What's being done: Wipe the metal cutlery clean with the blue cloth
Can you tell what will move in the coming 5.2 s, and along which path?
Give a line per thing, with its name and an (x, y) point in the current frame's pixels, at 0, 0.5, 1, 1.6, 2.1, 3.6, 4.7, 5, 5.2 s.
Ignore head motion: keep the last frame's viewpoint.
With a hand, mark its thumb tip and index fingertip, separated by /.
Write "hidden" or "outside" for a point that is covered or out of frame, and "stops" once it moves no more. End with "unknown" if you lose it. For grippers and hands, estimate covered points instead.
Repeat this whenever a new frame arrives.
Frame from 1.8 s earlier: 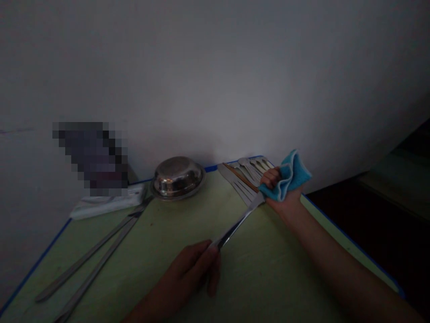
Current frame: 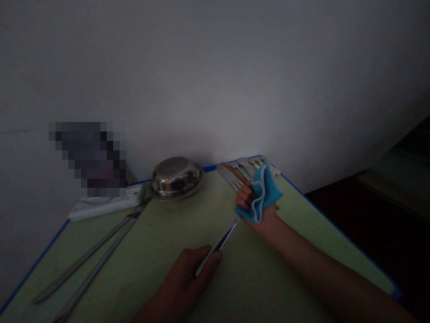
blue cloth: (262, 193) (270, 182) (265, 191) (287, 175) (286, 177) hidden (228, 180) (267, 180) (269, 186)
metal table knife: (231, 229) (236, 222) (233, 224) (235, 222) (236, 216) (228, 223) (223, 213) (230, 221) (231, 224)
left hand: (222, 253)/(213, 280) (219, 258)/(224, 256) (218, 251)/(224, 254) (213, 256)/(221, 253) (207, 243)/(213, 234) (218, 253)/(223, 244) (212, 243)/(212, 254) (212, 250)/(212, 263) (213, 250)/(211, 263)
right hand: (256, 180)/(258, 194) (267, 168)/(268, 181) (262, 170)/(261, 189) (281, 165)/(283, 175) (278, 163)/(279, 173) unknown

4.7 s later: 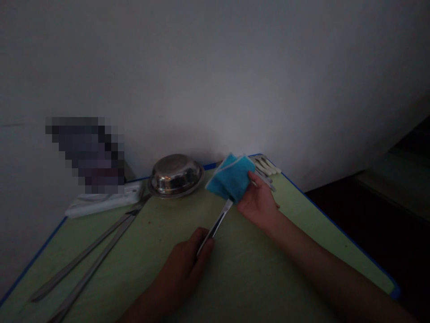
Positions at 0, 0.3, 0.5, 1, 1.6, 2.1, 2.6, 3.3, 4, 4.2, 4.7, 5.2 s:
blue cloth: (230, 178) (270, 177) (271, 183) (264, 188) (247, 200) (227, 186) (224, 188) (224, 183) (221, 196) (216, 198) (223, 190) (213, 192)
metal table knife: (224, 211) (232, 218) (232, 222) (234, 219) (224, 228) (219, 216) (217, 222) (215, 215) (211, 225) (208, 228) (214, 224) (206, 228)
left hand: (214, 241)/(214, 252) (214, 247)/(213, 260) (214, 248)/(213, 261) (215, 248)/(214, 260) (218, 244)/(215, 257) (210, 236)/(210, 251) (212, 243)/(211, 247) (206, 234)/(208, 246) (209, 237)/(208, 250) (210, 237)/(209, 250) (211, 238)/(212, 248) (209, 231)/(209, 226)
right hand: (247, 171)/(240, 170) (272, 165)/(270, 177) (276, 163)/(274, 183) (264, 169)/(265, 188) (247, 181)/(248, 201) (238, 178)/(231, 177) (236, 180)/(226, 183) (247, 172)/(236, 172) (228, 186)/(230, 181) (225, 189)/(227, 181) (235, 185)/(234, 178) (226, 189)/(227, 180)

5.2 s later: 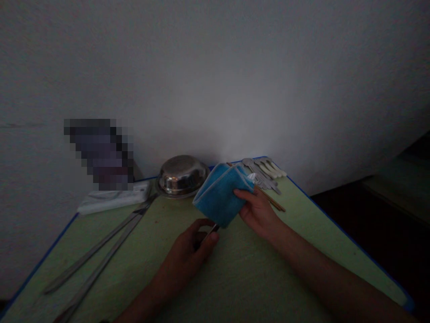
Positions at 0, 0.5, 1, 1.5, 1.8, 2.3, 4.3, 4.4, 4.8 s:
blue cloth: (222, 194) (214, 207) (201, 196) (164, 172) (175, 164) (180, 156) (173, 192) (175, 187) (200, 171)
metal table knife: (214, 229) (248, 186) (227, 165) (181, 210) (187, 205) (188, 199) (193, 154) (196, 151) (191, 203)
left hand: (217, 232)/(217, 227) (215, 231)/(210, 241) (202, 223)/(199, 227) (184, 214)/(190, 218) (186, 213)/(196, 223) (186, 213)/(196, 220) (178, 206)/(184, 227) (181, 207)/(186, 227) (184, 209)/(193, 234)
right hand: (235, 191)/(236, 182) (230, 204)/(230, 195) (220, 203)/(215, 203) (176, 166)/(179, 172) (189, 159)/(189, 163) (184, 151)/(183, 149) (178, 172)/(179, 185) (183, 166)/(182, 177) (199, 154)/(200, 161)

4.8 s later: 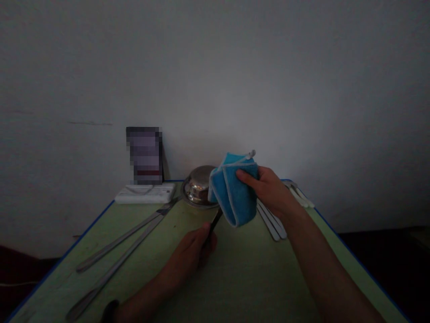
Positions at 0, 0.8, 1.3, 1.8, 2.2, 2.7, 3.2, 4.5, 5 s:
blue cloth: (234, 188) (230, 203) (241, 181) (232, 188) (238, 191) (245, 183) (240, 193) (244, 189) (244, 191)
metal table knife: (217, 217) (210, 219) (221, 208) (215, 213) (220, 211) (225, 213) stops
left hand: (210, 222)/(214, 251) (217, 225)/(217, 234) (216, 227)/(215, 237) (215, 225)/(213, 237) (217, 229)/(214, 240) (217, 231)/(216, 243) (217, 231)/(216, 242) (216, 230)/(219, 239) (218, 233)/(217, 244)
right hand: (238, 173)/(235, 178) (227, 193)/(229, 198) (245, 169)/(240, 173) (233, 180)/(233, 184) (238, 185)/(235, 182) (244, 178)/(241, 176) (237, 189)/(235, 182) (242, 181)/(240, 182) (242, 185)/(239, 185)

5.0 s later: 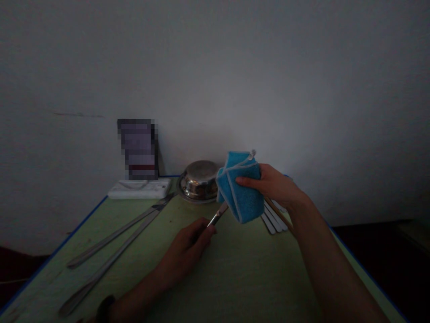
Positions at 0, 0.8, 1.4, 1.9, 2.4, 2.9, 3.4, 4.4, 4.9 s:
right hand: (238, 179)/(235, 179) (234, 189)/(233, 180) (238, 193)/(233, 181) (238, 191)/(233, 183) (237, 192)/(234, 184) (237, 192)/(234, 184) (238, 189)/(234, 186) (238, 183)/(236, 187) (238, 183)/(234, 185)

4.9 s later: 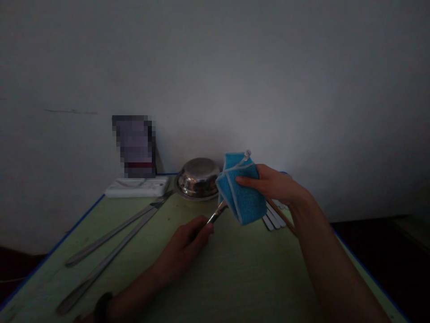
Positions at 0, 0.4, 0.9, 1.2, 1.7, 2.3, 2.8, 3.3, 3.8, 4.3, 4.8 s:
blue cloth: (241, 187) (241, 189) (205, 175) (226, 192) (221, 209) (228, 205) (239, 203) (229, 209) (236, 204) (231, 209) (233, 205)
metal table knife: (220, 209) (220, 209) (200, 223) (206, 229) (194, 228) (203, 227) (220, 224) (209, 229) (220, 226) (211, 228) (218, 225)
left hand: (212, 225)/(209, 239) (212, 226)/(210, 239) (205, 223)/(208, 240) (209, 231)/(211, 245) (195, 235)/(205, 231) (202, 233)/(205, 233) (204, 244)/(214, 237) (204, 240)/(212, 237) (206, 246)/(214, 238) (203, 242)/(209, 241) (202, 243)/(210, 243)
right hand: (236, 180)/(233, 183) (236, 186)/(233, 182) (213, 163)/(209, 174) (233, 187)/(224, 197) (232, 203)/(225, 204) (237, 197)/(232, 196) (244, 193)/(239, 194) (235, 198)/(229, 196) (254, 189)/(235, 190) (235, 199)/(230, 195) (253, 189)/(232, 191)

